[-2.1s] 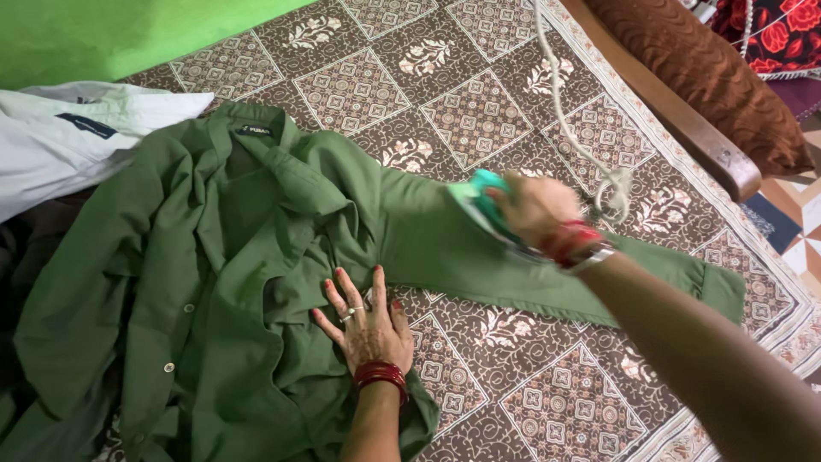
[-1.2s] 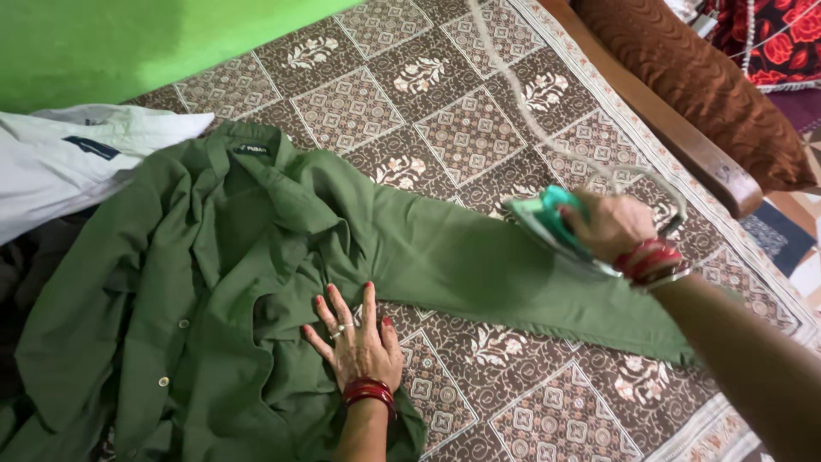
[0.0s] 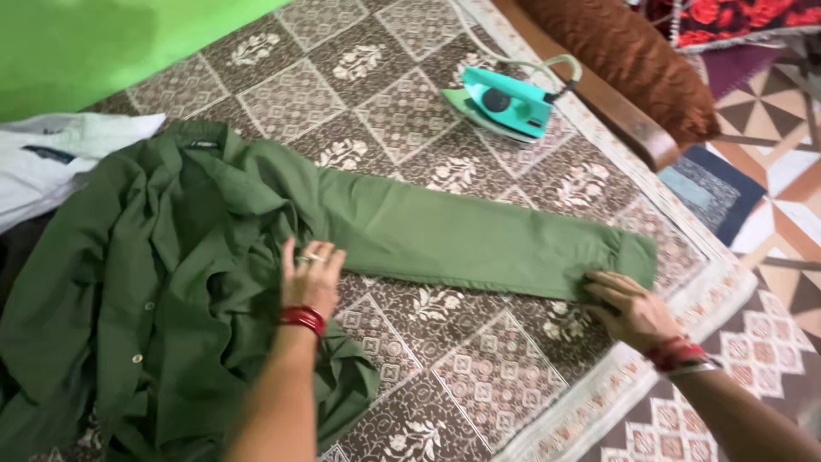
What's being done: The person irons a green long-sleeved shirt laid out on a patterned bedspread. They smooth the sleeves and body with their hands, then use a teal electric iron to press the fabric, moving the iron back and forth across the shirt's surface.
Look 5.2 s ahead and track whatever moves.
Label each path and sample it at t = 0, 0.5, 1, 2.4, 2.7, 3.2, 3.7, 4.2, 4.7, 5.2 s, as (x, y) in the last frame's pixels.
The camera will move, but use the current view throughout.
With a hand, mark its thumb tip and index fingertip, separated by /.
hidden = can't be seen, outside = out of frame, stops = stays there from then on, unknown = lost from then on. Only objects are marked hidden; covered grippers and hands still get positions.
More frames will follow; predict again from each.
green long-sleeved shirt: (239, 276) (239, 291) (293, 326) (251, 311) (250, 300) (241, 284) (236, 289) (242, 281) (242, 277) (227, 277)
left hand: (327, 273)/(338, 252) (297, 260)/(309, 252) (233, 282)/(219, 284) (293, 265)/(245, 241) (256, 218)/(221, 190) (314, 250)/(301, 239) (271, 214)/(274, 196) (310, 183)/(309, 187) (311, 150)/(324, 141) (296, 274)/(300, 274)
right hand: (592, 305)/(585, 285) (630, 287)/(624, 286) (650, 255)/(637, 244) (447, 237)/(436, 224) (391, 240)/(413, 200) (389, 247)/(409, 207) stops

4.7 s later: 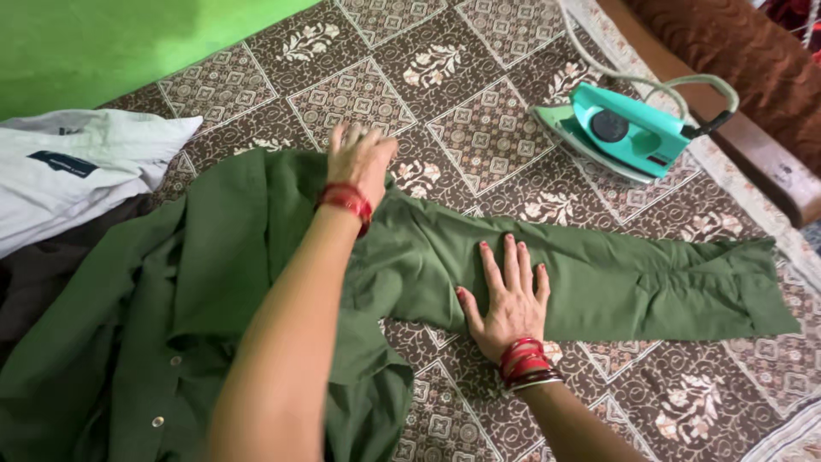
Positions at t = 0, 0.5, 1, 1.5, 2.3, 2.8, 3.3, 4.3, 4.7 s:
teal electric iron: (617, 133) (617, 133) (617, 133) (617, 133) (617, 133) (617, 133) (617, 133) (682, 319) (590, 272)
green long-sleeved shirt: (287, 305) (278, 289) (282, 296) (293, 299) (289, 281) (296, 293) (291, 300) (298, 299) (298, 299)
left hand: (375, 160)/(391, 150) (352, 313)/(357, 312) (348, 329)/(357, 311) (359, 329)/(366, 317) (369, 323)/(363, 309) (384, 332)/(397, 320) (439, 377)/(440, 342) (479, 365)/(471, 336) (481, 363)/(468, 341)
right hand: (461, 290)/(487, 241) (461, 291)/(490, 243) (387, 199)/(398, 181) (383, 156)/(389, 151) (734, 289)/(749, 275) (799, 302)/outside (797, 240)/outside (697, 323)/(683, 295) (595, 253)/(587, 228)

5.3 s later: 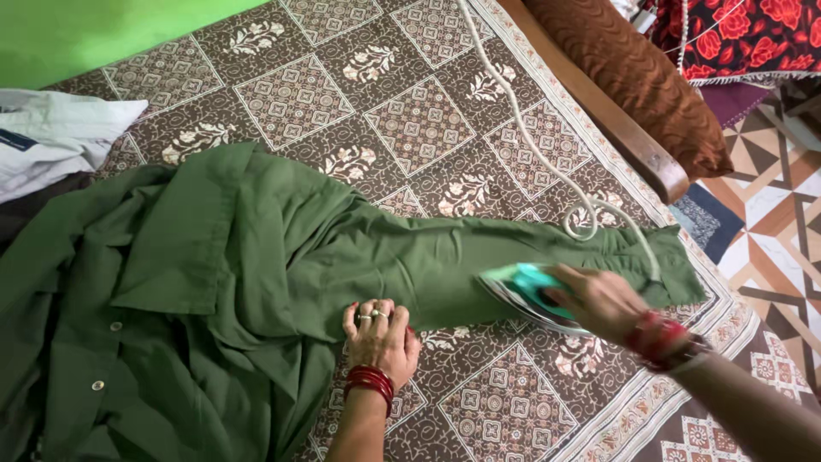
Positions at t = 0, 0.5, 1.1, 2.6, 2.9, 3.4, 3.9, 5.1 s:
teal electric iron: (544, 296) (459, 242) (464, 228) (392, 258) (398, 280) (418, 286) (411, 277) (401, 272)
left hand: (407, 331)/(400, 317) (407, 334)/(399, 316) (404, 332)/(396, 318) (355, 358)/(346, 338) (362, 369)/(354, 346) (351, 339)/(349, 307) (279, 199)/(283, 175) (315, 262)/(322, 215)
right hand: (549, 287)/(539, 275) (460, 229)/(468, 221) (463, 199)/(474, 199) (391, 235)/(397, 233) (391, 268)/(406, 268) (414, 262)/(425, 252) (408, 258)/(418, 244) (397, 248)/(407, 240)

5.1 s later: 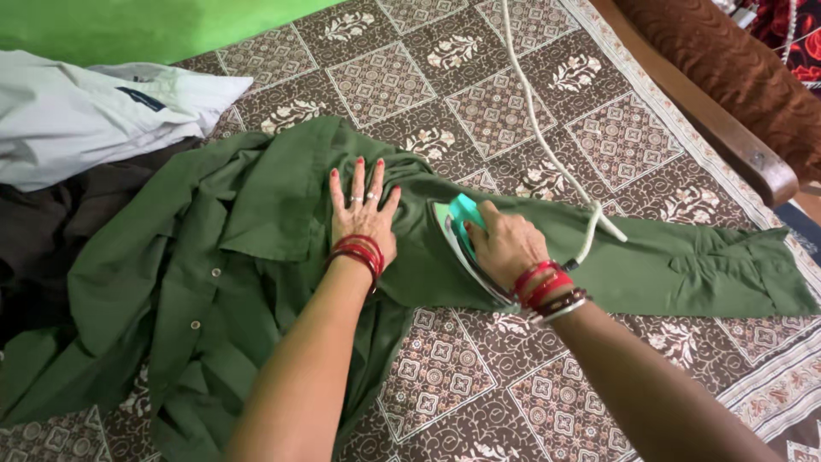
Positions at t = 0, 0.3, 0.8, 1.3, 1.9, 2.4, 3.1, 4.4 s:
teal electric iron: (473, 248) (462, 224) (456, 275) (432, 275) (446, 273) (435, 263) (435, 350) (437, 292)
left hand: (388, 232)/(398, 187) (395, 264)/(403, 243) (397, 344)/(389, 313) (396, 348)/(385, 315) (392, 355)/(380, 314) (391, 351)/(380, 317) (389, 354)/(376, 322) (388, 348)/(380, 310)
right hand: (473, 222)/(482, 216) (455, 195)/(468, 191) (454, 255)/(461, 252) (430, 244)/(444, 255) (448, 247)/(461, 256) (435, 229)/(449, 233) (438, 332)/(452, 333) (438, 264)/(451, 274)

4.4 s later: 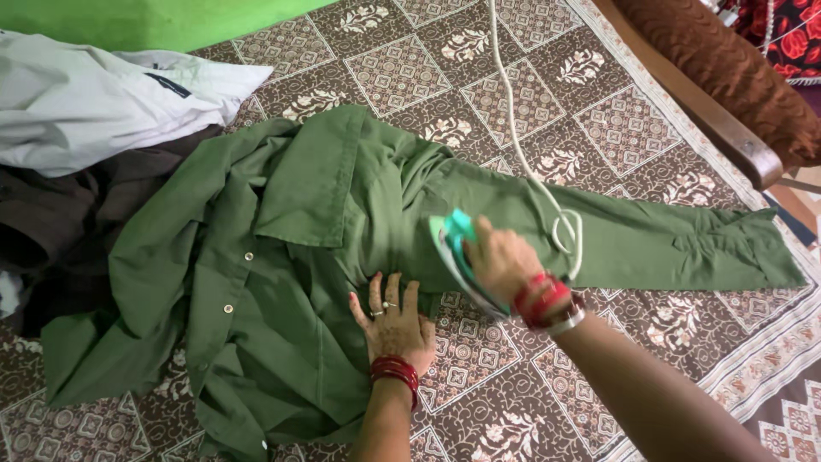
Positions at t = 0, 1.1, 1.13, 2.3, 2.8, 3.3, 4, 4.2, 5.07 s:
teal electric iron: (467, 263) (481, 300) (484, 300) (514, 250) (510, 205) (537, 220) (540, 269) (567, 229) (606, 248)
left hand: (420, 317)/(411, 282) (419, 321)/(409, 278) (419, 320)/(412, 277) (422, 317)/(418, 281) (423, 311)/(420, 281) (422, 313)/(418, 279) (425, 311)/(422, 277) (506, 315)/(490, 271) (502, 312)/(488, 278)
right hand: (469, 236)/(480, 246) (484, 284)/(494, 285) (487, 281)/(497, 284) (519, 226)/(528, 226) (511, 172)/(521, 185) (542, 186)/(546, 197) (545, 246)/(554, 256) (577, 207)/(585, 205) (609, 240)/(621, 243)

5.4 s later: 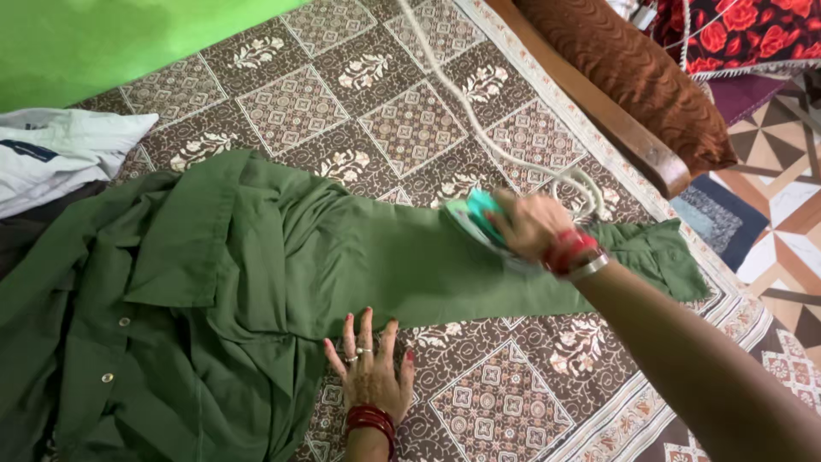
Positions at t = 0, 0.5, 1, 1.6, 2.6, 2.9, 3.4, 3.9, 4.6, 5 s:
teal electric iron: (493, 228) (474, 231) (530, 260) (457, 239) (573, 238) (624, 267) (646, 196) (594, 228) (605, 229) (601, 229)
left hand: (405, 357)/(391, 319) (407, 348)/(386, 320) (404, 349)/(384, 322) (409, 350)/(385, 321) (497, 327)/(478, 289) (496, 329)/(476, 293) stops
right hand: (488, 209)/(504, 215) (471, 217)/(483, 215) (527, 240)/(530, 231) (460, 230)/(469, 215) (567, 218)/(574, 222) (616, 261)/(619, 251) (650, 175)/(660, 187) (587, 218)/(589, 209) (602, 224)/(598, 211) (594, 219)/(600, 219)

